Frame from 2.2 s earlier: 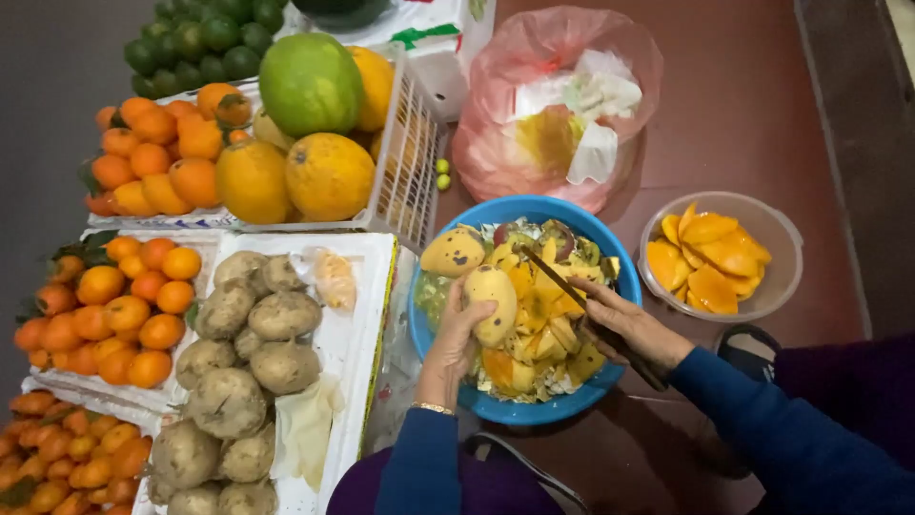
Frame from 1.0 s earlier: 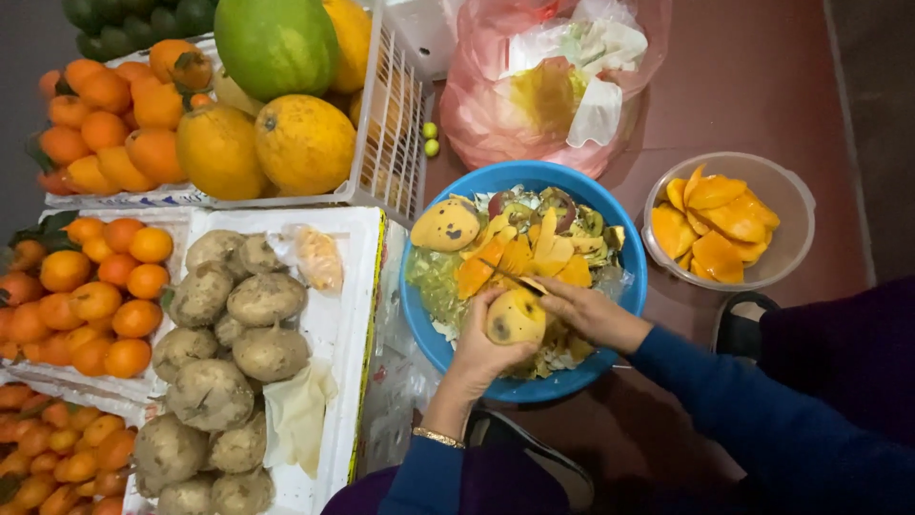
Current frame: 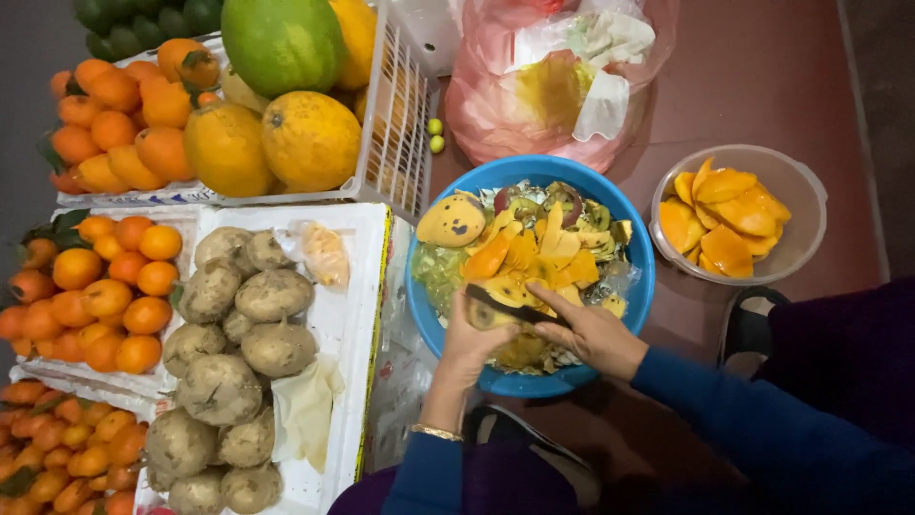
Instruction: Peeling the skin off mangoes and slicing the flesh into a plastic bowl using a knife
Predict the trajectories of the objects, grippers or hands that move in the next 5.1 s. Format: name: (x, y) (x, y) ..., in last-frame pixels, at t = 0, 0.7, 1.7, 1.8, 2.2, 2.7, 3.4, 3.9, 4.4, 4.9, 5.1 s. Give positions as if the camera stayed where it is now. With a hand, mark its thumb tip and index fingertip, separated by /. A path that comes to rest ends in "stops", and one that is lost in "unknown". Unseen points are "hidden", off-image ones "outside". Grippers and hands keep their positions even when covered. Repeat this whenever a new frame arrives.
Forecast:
yellow mango: (495, 303) (490, 305) (505, 332) (502, 330) (519, 340) (528, 327) (487, 320) (484, 328) (499, 350) (491, 359) (495, 359)
dark-bladed knife with wooden handle: (532, 315) (526, 311) (555, 324) (555, 324) (557, 320) (562, 322) (521, 341) (517, 352) (535, 341) stops
left hand: (525, 331)/(487, 285) (520, 323)/(484, 291) (525, 355)/(497, 311) (524, 354)/(494, 309) (524, 368)/(510, 310) (529, 347)/(482, 292) (438, 288)/(475, 295) (446, 292)/(479, 296) (469, 311)/(498, 321) (464, 319)/(494, 333) (469, 321)/(496, 333)
right hand: (540, 325)/(529, 285) (530, 320)/(524, 291) (534, 311)/(526, 296) (538, 309)/(525, 308) (533, 307)/(539, 292) (556, 302)/(535, 329) (532, 351)/(513, 302) (525, 370)/(505, 314) (529, 356)/(509, 315) (530, 353)/(506, 322) (524, 348)/(505, 321)

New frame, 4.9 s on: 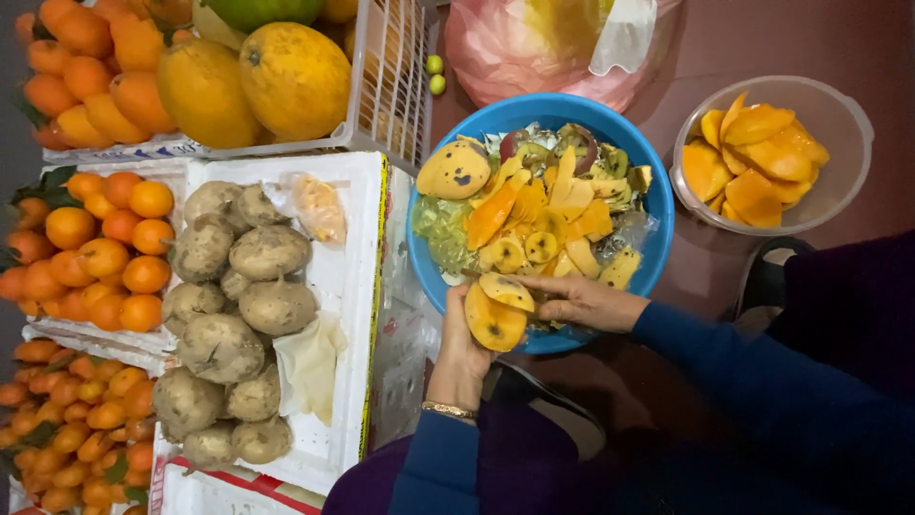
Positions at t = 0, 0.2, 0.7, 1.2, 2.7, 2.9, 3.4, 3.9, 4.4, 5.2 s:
yellow mango: (496, 315) (500, 315) (484, 316) (465, 298) (478, 300) (479, 297) (491, 311) (501, 304) (480, 281) (487, 287)
dark-bladed knife with wooden handle: (543, 296) (547, 293) (548, 298) (500, 324) (536, 280) (510, 294) (510, 279) (562, 290) (513, 314) (508, 291)
left hand: (467, 274)/(499, 287) (472, 277)/(502, 288) (454, 282)/(483, 290) (423, 272)/(457, 280) (445, 273)/(464, 270) (449, 276)/(458, 270) (464, 279)/(472, 283) (470, 272)/(493, 271) (441, 253)/(473, 250) (449, 260)/(478, 258)
right hand: (537, 312)/(511, 277) (531, 304)/(510, 275) (533, 279)/(523, 281) (510, 343)/(489, 299) (535, 288)/(514, 256) (521, 309)/(504, 268) (515, 297)/(499, 260) (538, 259)/(532, 228) (521, 339)/(502, 274) (518, 317)/(497, 257)

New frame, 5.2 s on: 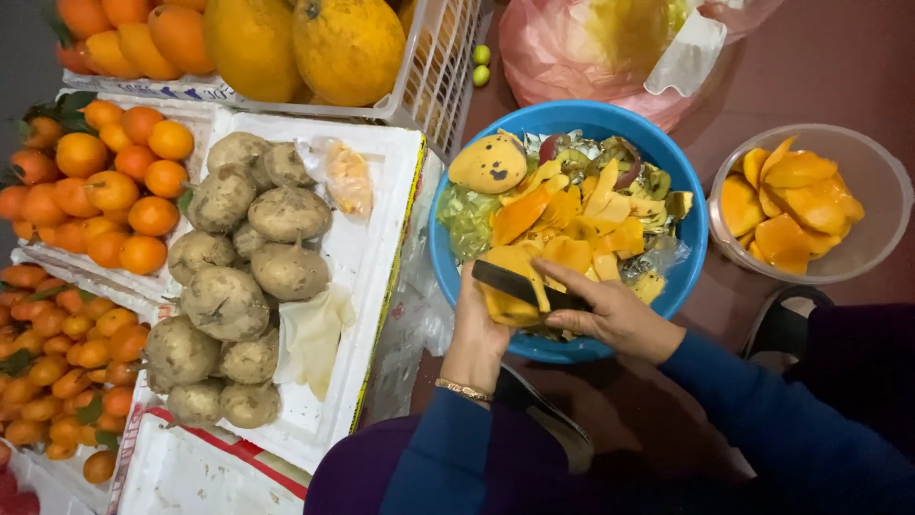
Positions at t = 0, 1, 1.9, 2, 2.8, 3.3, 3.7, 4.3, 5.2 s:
yellow mango: (509, 286) (514, 296) (503, 281) (502, 282) (509, 297) (513, 304) (511, 302) (496, 288) (501, 297)
dark-bladed knife with wooden handle: (540, 293) (570, 302) (521, 309) (525, 302) (540, 286) (549, 282) (573, 305) (525, 319) (526, 301)
left hand: (477, 253)/(503, 256) (489, 254)/(516, 264) (468, 258)/(493, 261) (467, 259)/(492, 263) (479, 260)/(502, 265) (487, 265)/(511, 275) (483, 261)/(510, 274) (460, 259)/(486, 263) (463, 264)/(494, 266)
right hand: (547, 321)/(534, 257) (568, 262)/(564, 309) (529, 334)/(517, 276) (532, 330)/(518, 275) (544, 308)/(528, 255) (549, 290)/(528, 256) (575, 258)/(560, 310) (530, 340)/(509, 278) (531, 335)/(521, 265)

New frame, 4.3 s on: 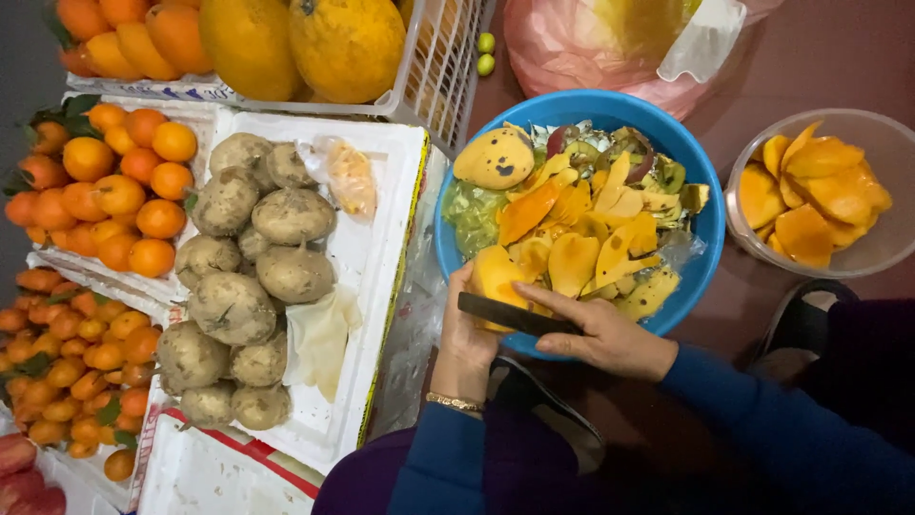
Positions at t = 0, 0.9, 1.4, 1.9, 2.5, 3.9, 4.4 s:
yellow mango: (499, 286) (505, 296) (508, 313) (515, 319) (523, 320) (486, 281) (480, 274)
dark-bladed knife with wooden handle: (529, 322) (530, 302) (538, 290) (560, 289) (581, 302) (564, 253) (534, 279)
left hand: (462, 257)/(488, 260) (464, 263)/(497, 263) (475, 267)/(511, 271) (491, 274)/(532, 292) (501, 277)/(536, 291) (451, 257)/(479, 253) (444, 255)/(477, 248)
right hand: (534, 344)/(512, 279) (535, 338)/(524, 265) (538, 322)/(523, 255) (556, 281)/(530, 253) (558, 281)/(540, 246) (572, 284)/(554, 246) (542, 323)/(533, 247)

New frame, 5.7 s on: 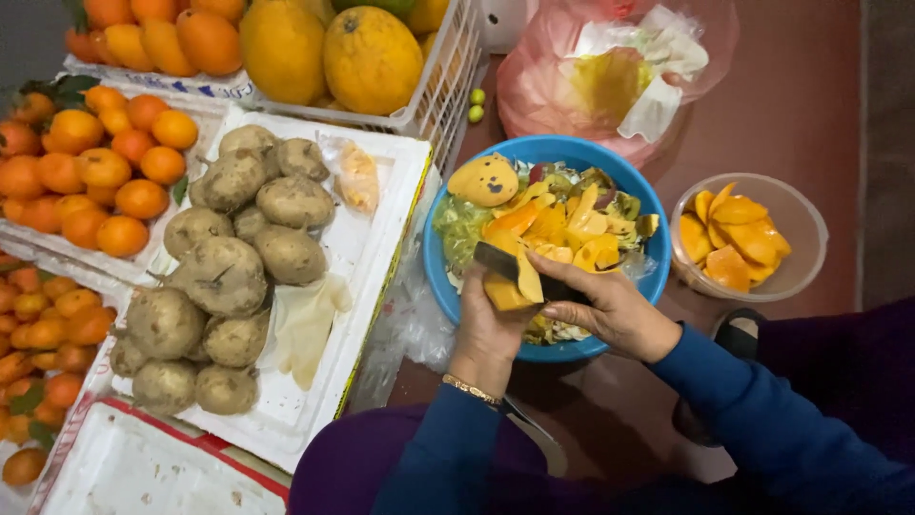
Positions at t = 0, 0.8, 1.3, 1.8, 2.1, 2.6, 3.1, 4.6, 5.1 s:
yellow mango: (509, 279) (552, 313) (519, 298) (519, 279) (527, 277) (526, 277) (535, 280) (555, 304) (559, 308)
dark-bladed knife with wooden handle: (543, 286) (604, 295) (590, 319) (551, 318) (555, 315) (565, 298) (574, 287) (592, 283) (598, 295)
left hand: (480, 251)/(507, 245) (524, 281)/(555, 261) (497, 271)/(525, 265) (488, 264)/(522, 260) (492, 262)/(531, 256) (489, 268)/(526, 256) (499, 264)/(530, 255) (540, 285)/(535, 266) (541, 293)/(543, 270)
right hand: (541, 307)/(528, 241) (600, 309)/(580, 252) (584, 276)/(561, 295) (550, 348)/(543, 269) (557, 343)/(552, 270) (568, 327)/(561, 252) (580, 313)/(564, 259) (599, 301)/(583, 253) (606, 301)/(579, 260)

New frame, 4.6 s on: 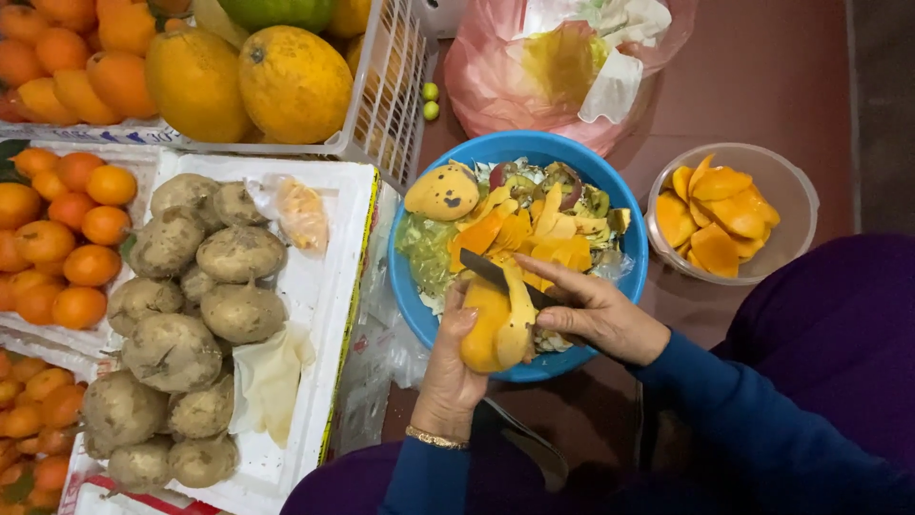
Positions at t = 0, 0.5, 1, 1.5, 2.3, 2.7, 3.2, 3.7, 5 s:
yellow mango: (493, 323) (494, 331) (490, 338) (470, 314) (471, 318) (476, 311) (459, 300) (464, 299) (464, 308)
dark-bladed knife with wooden handle: (532, 295) (538, 308) (547, 317) (552, 310) (490, 315) (547, 293) (489, 349) (488, 340) (492, 313)
left hand: (471, 308)/(471, 281) (469, 321)/(477, 287) (466, 335)/(482, 298) (436, 290)/(460, 282) (440, 290)/(457, 283) (442, 281)/(469, 278) (420, 273)/(457, 272) (425, 272)/(461, 273) (422, 277)/(445, 264)
right hand: (540, 315)/(520, 262) (547, 316)/(516, 269) (549, 317)/(523, 289) (541, 278)/(527, 303) (491, 343)/(473, 283) (533, 279)/(516, 251) (496, 379)/(476, 291) (501, 375)/(479, 301) (497, 343)/(475, 281)

